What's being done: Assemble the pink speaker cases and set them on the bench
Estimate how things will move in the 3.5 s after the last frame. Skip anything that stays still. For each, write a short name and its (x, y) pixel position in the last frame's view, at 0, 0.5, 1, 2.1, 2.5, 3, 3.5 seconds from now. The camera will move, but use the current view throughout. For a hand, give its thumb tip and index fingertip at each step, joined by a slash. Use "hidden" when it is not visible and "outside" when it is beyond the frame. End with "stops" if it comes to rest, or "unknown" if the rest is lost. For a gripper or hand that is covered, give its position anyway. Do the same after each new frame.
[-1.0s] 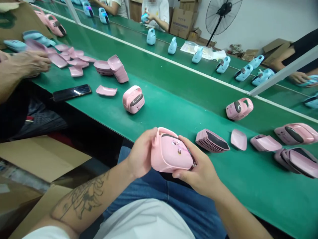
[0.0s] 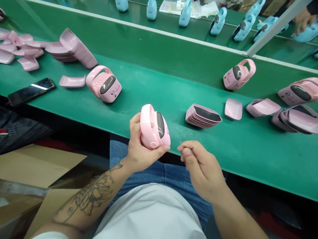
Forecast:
pink speaker with handle: (155, 129) (155, 129) (153, 132) (155, 131) (156, 130) (151, 133) (140, 140)
left hand: (171, 148)/(152, 125) (173, 153)/(153, 126) (169, 146)/(155, 134) unknown
right hand: (187, 149)/(176, 148) (176, 152)/(166, 144) (177, 156)/(166, 142) (174, 147)/(171, 132) (174, 146)/(171, 130) (183, 150)/(174, 139) (170, 147)/(159, 144)

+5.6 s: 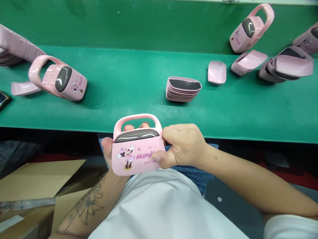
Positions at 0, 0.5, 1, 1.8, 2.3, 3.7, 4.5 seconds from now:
pink speaker with handle: (138, 147) (138, 143) (142, 123) (149, 120) (146, 113) (156, 133) (157, 130)
small white screwdriver: hidden hidden (212, 105) (211, 107) (211, 112) (213, 104) (213, 104)
left hand: (102, 140)/(133, 133) (96, 135)/(125, 131) (134, 107)/(147, 105) (161, 133)/(146, 102) (155, 116)/(143, 95) (160, 124)/(169, 122) (161, 116)/(166, 114)
right hand: (147, 153)/(168, 146) (159, 141)/(178, 138) (211, 106)/(211, 97) (152, 139)/(162, 98) (202, 121)/(200, 110) (166, 154)/(160, 115) (162, 147)/(157, 109)

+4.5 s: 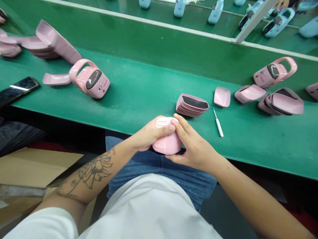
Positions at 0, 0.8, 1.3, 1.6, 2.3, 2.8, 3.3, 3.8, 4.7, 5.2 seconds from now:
pink speaker with handle: (167, 136) (158, 135) (159, 133) (159, 132) (159, 133) (160, 133) (163, 131) (162, 131) (162, 134) (160, 132)
left hand: (175, 125)/(176, 124) (168, 128)/(177, 122) (168, 130)/(172, 119) (167, 128)/(167, 115) (166, 133)/(167, 117) (169, 128)/(171, 117) (173, 125)/(172, 115) (175, 124)/(172, 115) (174, 134)/(167, 118) (170, 125)/(165, 114)
right hand: (167, 153)/(172, 118) (162, 158)/(164, 120) (162, 150)/(168, 116) (161, 152)/(168, 114) (163, 155)/(164, 116) (163, 154)/(165, 116) (166, 151)/(168, 113) (165, 154)/(169, 113) (163, 157)/(169, 121) (162, 153)/(167, 116)

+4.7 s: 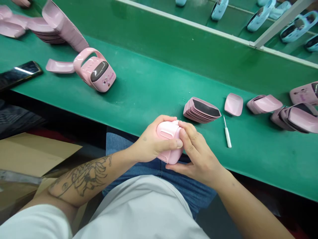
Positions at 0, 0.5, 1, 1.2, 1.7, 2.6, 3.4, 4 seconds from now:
pink speaker with handle: (169, 141) (167, 138) (167, 135) (166, 132) (168, 130) (164, 140) (164, 139) (161, 142)
left hand: (185, 144)/(176, 122) (181, 133)/(174, 118) (182, 125)/(181, 119) (181, 122)/(182, 119) (181, 117)/(181, 116) (180, 146)/(171, 121) (178, 144)/(170, 121) (170, 152)/(167, 124)
right hand: (167, 164)/(182, 129) (167, 160)/(179, 123) (166, 157)/(173, 115) (166, 156)/(173, 113) (166, 155)/(172, 107) (161, 160)/(176, 130) (162, 159)/(173, 132) (159, 157)/(164, 140)

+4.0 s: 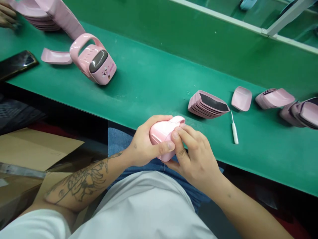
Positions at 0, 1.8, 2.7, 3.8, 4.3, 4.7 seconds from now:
pink speaker with handle: (165, 137) (180, 133) (167, 125) (185, 119) (181, 111) (189, 111)
left hand: (176, 148)/(172, 118) (183, 155)/(183, 117) (135, 92)/(165, 107) (151, 97)/(177, 104) (151, 73)/(175, 93) (186, 140)/(172, 89)
right hand: (163, 152)/(168, 135) (176, 141)/(194, 115) (173, 146)/(182, 114) (233, 134)/(198, 108) (198, 125)/(204, 96) (219, 113)/(194, 99)

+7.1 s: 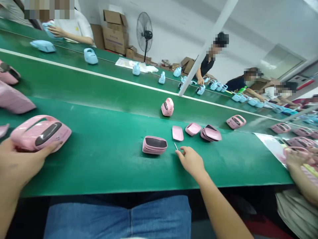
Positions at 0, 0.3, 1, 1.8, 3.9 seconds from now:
pink speaker with handle: hidden (88, 144) (106, 181) (101, 189) hidden
small white screwdriver: (177, 148) (193, 150) (133, 173) (133, 177) hidden
right hand: (178, 150)/(179, 152) (188, 148)/(186, 148) (118, 197)/(138, 180) (108, 207)/(141, 188) (140, 193)/(118, 185)

